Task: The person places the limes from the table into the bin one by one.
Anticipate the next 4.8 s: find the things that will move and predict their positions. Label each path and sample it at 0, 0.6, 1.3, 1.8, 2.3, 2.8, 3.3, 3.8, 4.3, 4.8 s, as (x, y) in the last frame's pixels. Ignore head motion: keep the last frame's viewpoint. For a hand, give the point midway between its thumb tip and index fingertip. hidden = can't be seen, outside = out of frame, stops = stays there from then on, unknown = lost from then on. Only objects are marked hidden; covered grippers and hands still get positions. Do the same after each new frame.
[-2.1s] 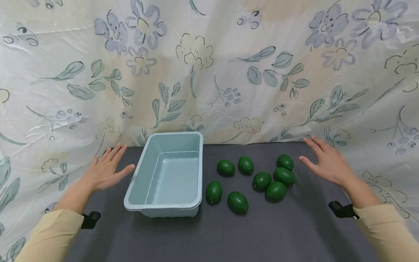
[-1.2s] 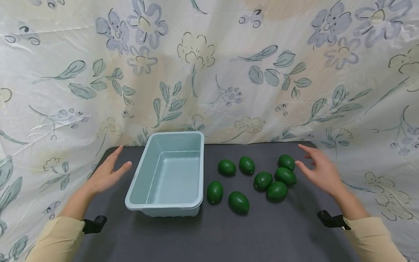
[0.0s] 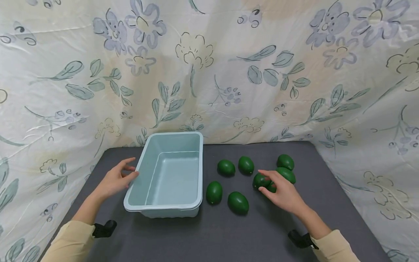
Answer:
green lime: (238, 202) (238, 202) (238, 202) (238, 202) (240, 195) (238, 182) (227, 169) (218, 159) (204, 152) (186, 153)
right hand: (261, 182) (247, 194) (238, 199) (237, 201) (239, 194) (236, 181) (229, 167) (217, 156) (203, 150) (186, 150)

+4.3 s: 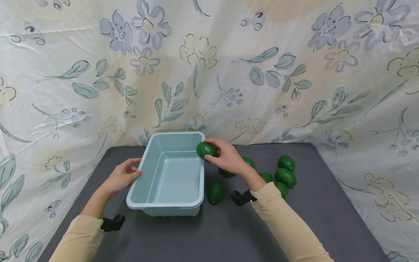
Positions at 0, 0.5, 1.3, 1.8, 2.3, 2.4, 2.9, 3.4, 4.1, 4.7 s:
green lime: (207, 151) (190, 152) (177, 154) (186, 166) stops
right hand: (206, 150) (189, 149) (176, 152) (180, 149) (192, 149) (196, 151) (208, 165) (212, 179) (212, 188) (212, 189)

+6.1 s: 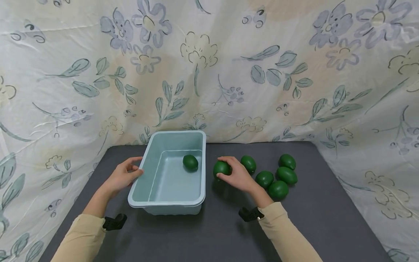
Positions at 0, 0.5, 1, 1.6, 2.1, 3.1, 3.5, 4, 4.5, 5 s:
green lime: (222, 170) (221, 161) (215, 153) (202, 150) (191, 152) (178, 157) (177, 180) stops
right hand: (219, 167) (218, 157) (212, 150) (196, 147) (186, 149) (172, 153) (178, 150) (191, 146) (209, 147) (223, 153)

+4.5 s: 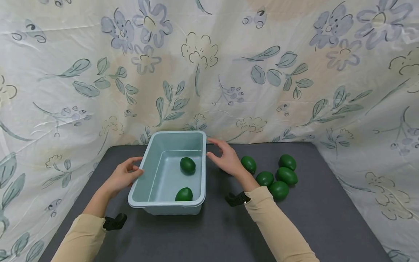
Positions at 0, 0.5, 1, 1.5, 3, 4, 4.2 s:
green lime: (228, 167) (228, 167) (228, 167) (227, 166) (227, 161) (220, 149) (218, 146)
right hand: (209, 147) (222, 153) (224, 160) (225, 164) (225, 159) (218, 146) (216, 143)

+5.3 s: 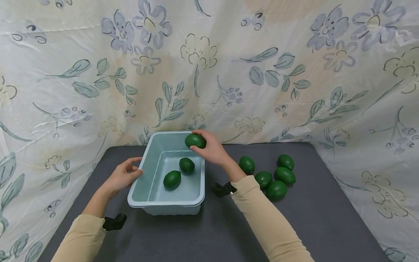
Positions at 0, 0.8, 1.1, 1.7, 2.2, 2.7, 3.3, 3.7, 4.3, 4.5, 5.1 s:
green lime: (195, 141) (179, 146) (175, 149) (176, 197) stops
right hand: (193, 139) (176, 144) (171, 147) (171, 148) (176, 148) (181, 148) (196, 150) (210, 152) (240, 155) (250, 155) (274, 157)

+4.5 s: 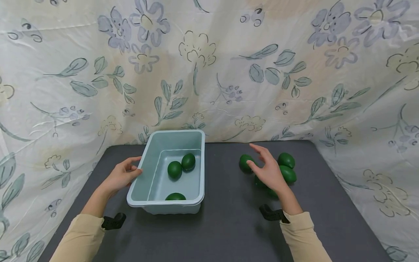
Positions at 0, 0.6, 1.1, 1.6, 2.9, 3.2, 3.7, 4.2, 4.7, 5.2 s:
green lime: (287, 175) (287, 175) (287, 175) (284, 174) (285, 173) (285, 171) (283, 168) (278, 164) (266, 160) (254, 158)
right hand: (250, 154) (275, 156) (284, 162) (288, 169) (288, 171) (288, 169) (285, 166) (279, 161) (267, 157) (255, 155)

